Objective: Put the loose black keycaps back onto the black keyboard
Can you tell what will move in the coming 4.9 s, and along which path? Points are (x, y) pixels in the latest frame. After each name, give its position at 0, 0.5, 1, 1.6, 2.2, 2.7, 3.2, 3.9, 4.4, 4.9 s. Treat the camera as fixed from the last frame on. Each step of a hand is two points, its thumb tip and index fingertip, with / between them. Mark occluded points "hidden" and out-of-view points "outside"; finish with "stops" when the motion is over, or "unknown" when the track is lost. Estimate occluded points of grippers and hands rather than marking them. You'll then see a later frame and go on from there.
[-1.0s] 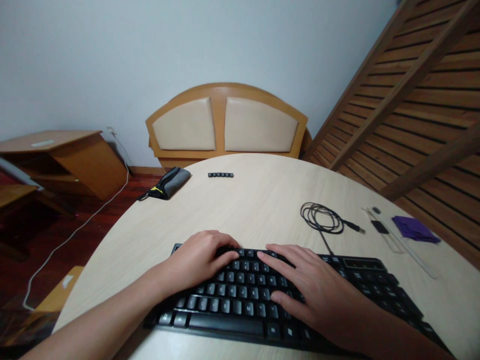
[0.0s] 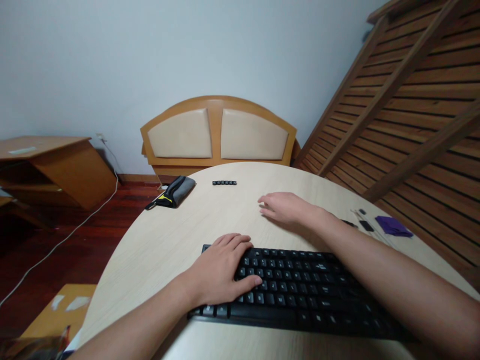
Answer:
black keycap: (235, 183) (234, 182) (240, 193) (255, 247) (257, 247) (258, 248) (258, 248) (259, 248) hidden hidden
left hand: (261, 282)/(256, 249) (234, 237)/(233, 245) (235, 237)/(234, 246) (246, 252)/(246, 252) stops
right hand: (261, 210)/(260, 206) (234, 191)/(236, 183) (238, 198)/(241, 192) (257, 249)/(254, 253) (259, 249)/(258, 250) (262, 251)/(259, 249) (259, 250)/(259, 250) (261, 247)/(262, 254) (266, 255)/(261, 254) (267, 253)/(260, 254)

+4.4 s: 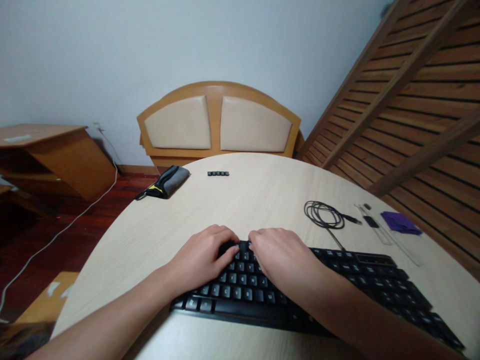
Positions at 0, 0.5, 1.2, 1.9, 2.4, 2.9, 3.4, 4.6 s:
black keycap: (227, 174) (227, 174) (227, 174) (227, 174) (228, 175) (230, 176) (230, 199) (240, 242)
right hand: (259, 250)/(255, 249) (260, 248)/(253, 249) (267, 252)/(256, 248) (270, 263)/(258, 245) (271, 264)/(258, 247) (272, 265)/(258, 248) (271, 265)/(258, 248) (276, 271)/(261, 251)

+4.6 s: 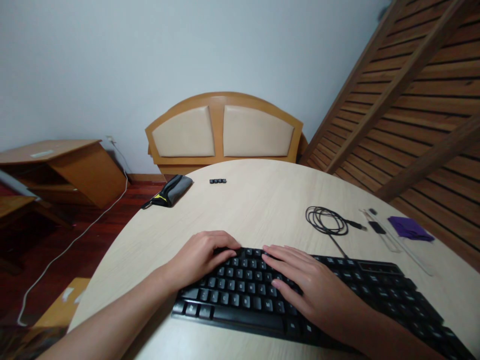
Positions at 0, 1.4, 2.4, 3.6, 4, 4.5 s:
black keycap: (224, 181) (224, 181) (224, 181) (224, 181) (224, 181) (224, 193)
left hand: (236, 252)/(244, 252) (236, 252)/(239, 250) (237, 251)/(240, 252) (236, 233)/(238, 233) (223, 197)/(231, 190) (224, 188)/(229, 183)

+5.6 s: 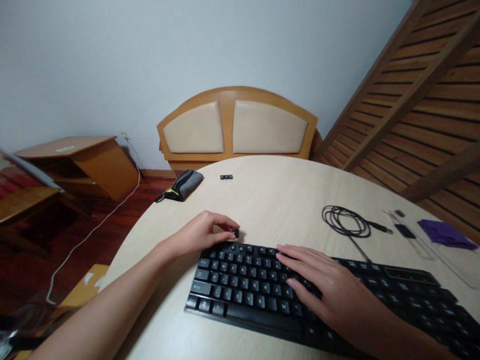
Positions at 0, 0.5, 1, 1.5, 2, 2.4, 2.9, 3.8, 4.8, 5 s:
black keycap: (236, 234) (240, 242) (240, 244) (241, 246) stops
left hand: (235, 235)/(240, 231) (238, 244)/(244, 240) (239, 246)/(247, 243) (239, 248)/(248, 247) (239, 249)/(248, 249) (239, 249)/(248, 250) (240, 249)/(246, 246) (239, 250)/(244, 250) (234, 198)/(235, 196) (229, 187)/(233, 180)

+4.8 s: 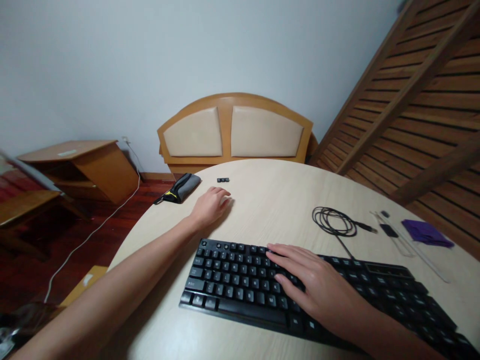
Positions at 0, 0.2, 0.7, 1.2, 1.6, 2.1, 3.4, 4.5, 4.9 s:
black keycap: (227, 180) (227, 180) (229, 179) (228, 186) (225, 205) hidden (224, 239) (223, 242) (224, 243)
left hand: (229, 200)/(230, 198) (225, 190)/(229, 183) (224, 187)/(229, 180) (223, 189)/(230, 185) (223, 204)/(227, 206) (220, 215)/(225, 217) (225, 243)/(233, 241) (226, 247)/(233, 249) (227, 247)/(230, 248)

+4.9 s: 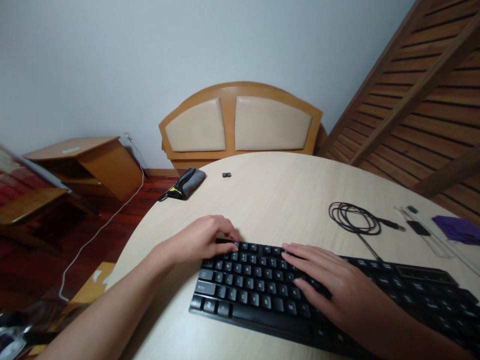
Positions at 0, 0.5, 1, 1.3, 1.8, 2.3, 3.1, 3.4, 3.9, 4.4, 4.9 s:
left hand: (238, 248)/(241, 248) (239, 247)/(243, 249) (236, 245)/(241, 245) (235, 247)/(237, 244) (236, 247)/(241, 246) (237, 246)/(241, 245) (237, 245)/(240, 244) (235, 246)/(239, 244) (239, 228)/(239, 232) (227, 185)/(229, 173) (230, 186)/(234, 179)

